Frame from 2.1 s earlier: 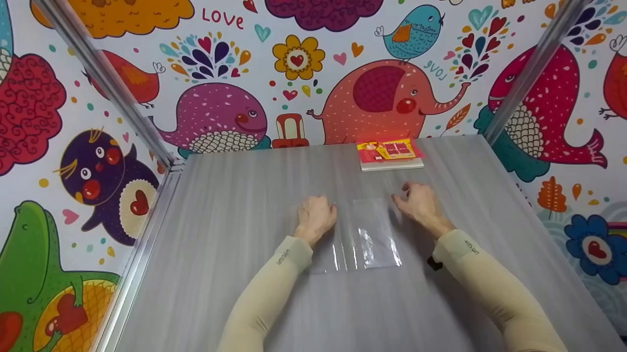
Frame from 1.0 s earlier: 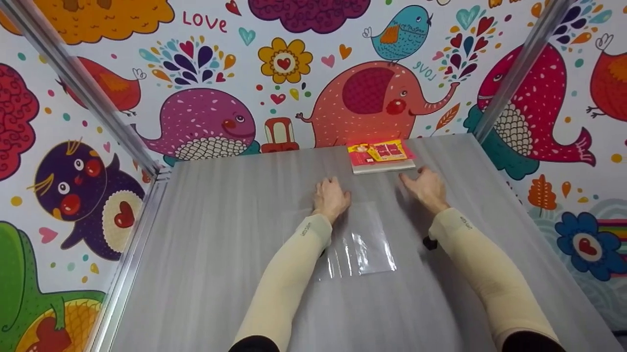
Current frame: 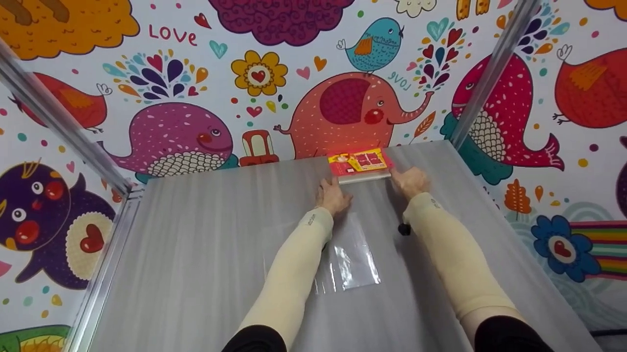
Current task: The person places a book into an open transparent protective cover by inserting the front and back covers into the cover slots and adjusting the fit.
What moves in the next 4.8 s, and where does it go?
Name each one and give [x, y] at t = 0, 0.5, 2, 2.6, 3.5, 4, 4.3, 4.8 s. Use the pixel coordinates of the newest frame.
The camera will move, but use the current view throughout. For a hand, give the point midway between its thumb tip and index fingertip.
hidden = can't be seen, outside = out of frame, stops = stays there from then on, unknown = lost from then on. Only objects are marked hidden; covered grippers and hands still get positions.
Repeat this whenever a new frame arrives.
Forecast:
left hand: [344, 192] [345, 189] [345, 196] [344, 197] [343, 187] [334, 178] stops
right hand: [397, 180] [389, 177] [384, 179] [384, 172] [385, 168] [393, 166] stops

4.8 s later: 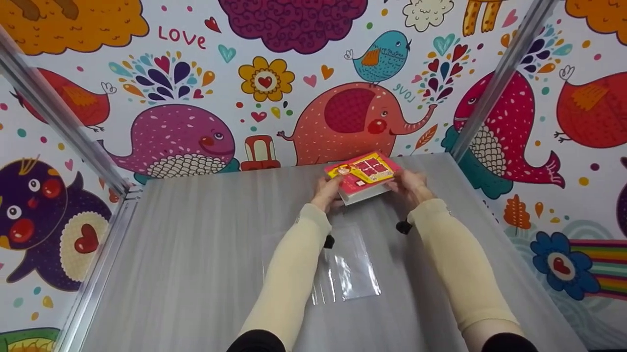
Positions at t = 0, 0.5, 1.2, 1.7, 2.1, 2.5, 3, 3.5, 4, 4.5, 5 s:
pink and yellow paperback book: [363, 175] [359, 179] [357, 180] [354, 178] [351, 184] [349, 188] [344, 194] [341, 205] [338, 220] [337, 233] [337, 248]
left hand: [337, 182] [336, 186] [337, 190] [334, 191] [326, 198] [324, 202] [322, 212] [326, 225] [322, 238] [320, 254] [318, 271]
right hand: [397, 177] [392, 184] [382, 184] [368, 183] [366, 188] [363, 190] [360, 194] [355, 202] [350, 213] [346, 225] [347, 236]

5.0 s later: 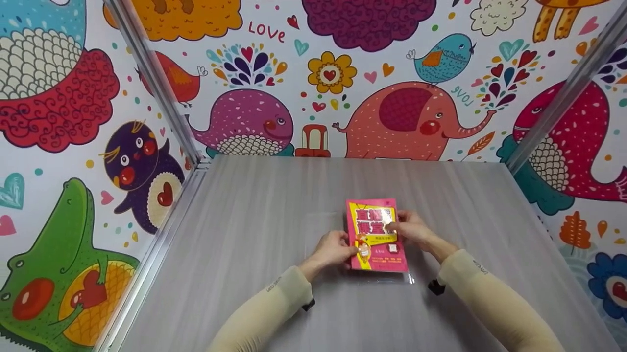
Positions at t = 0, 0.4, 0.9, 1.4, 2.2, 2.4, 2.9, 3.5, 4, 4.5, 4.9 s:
left hand: [356, 251] [356, 257] [356, 261] [360, 257] [376, 250] [383, 243] [385, 233] [377, 236] [365, 236] [358, 236] [336, 238]
right hand: [387, 226] [387, 230] [392, 233] [393, 232] [389, 230] [385, 226] [376, 224] [370, 218] [354, 226] [350, 228] [348, 230]

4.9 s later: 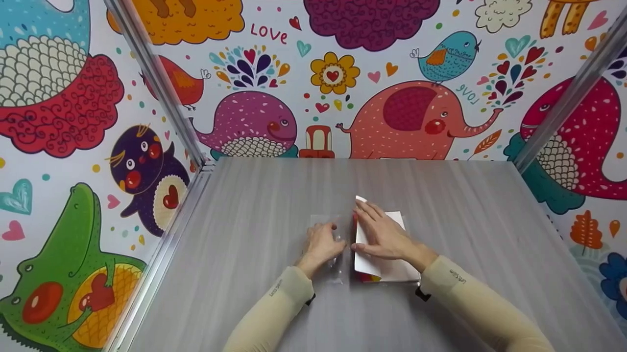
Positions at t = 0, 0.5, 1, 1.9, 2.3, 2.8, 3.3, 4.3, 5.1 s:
transparent plastic book cover: [341, 256] [341, 256] [339, 257] [336, 260] [335, 260] [334, 260] [331, 262] [330, 263] [322, 264]
right hand: [353, 231] [349, 235] [349, 237] [348, 244] [347, 247] [343, 250] [340, 246] [350, 243] [345, 241]

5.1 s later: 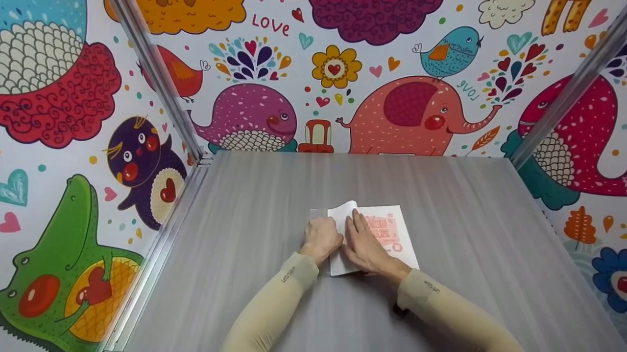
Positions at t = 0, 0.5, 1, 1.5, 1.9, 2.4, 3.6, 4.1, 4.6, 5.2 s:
transparent plastic book cover: [324, 257] [320, 248] [318, 247] [319, 248] [318, 235] stops
left hand: [334, 238] [333, 239] [336, 238] [335, 239] [333, 242] [334, 240] [368, 245] [375, 253] stops
right hand: [345, 235] [348, 240] [342, 244] [343, 246] [350, 246] [369, 243] [398, 232] [403, 244] [402, 242] [394, 230]

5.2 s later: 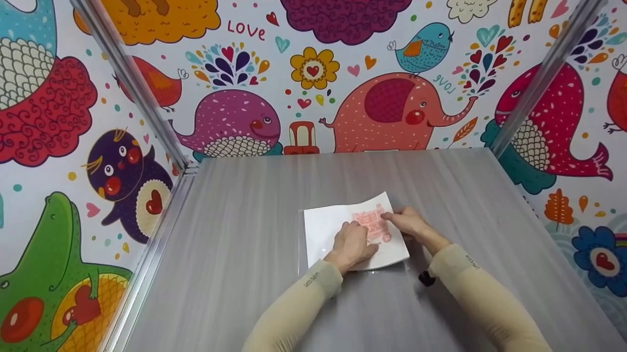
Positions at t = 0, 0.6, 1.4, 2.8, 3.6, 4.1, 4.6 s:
left hand: [369, 249] [371, 226] [365, 215] [360, 217] [348, 218] [336, 222] [319, 229]
right hand: [383, 225] [378, 218] [365, 216] [368, 219] [371, 225] stops

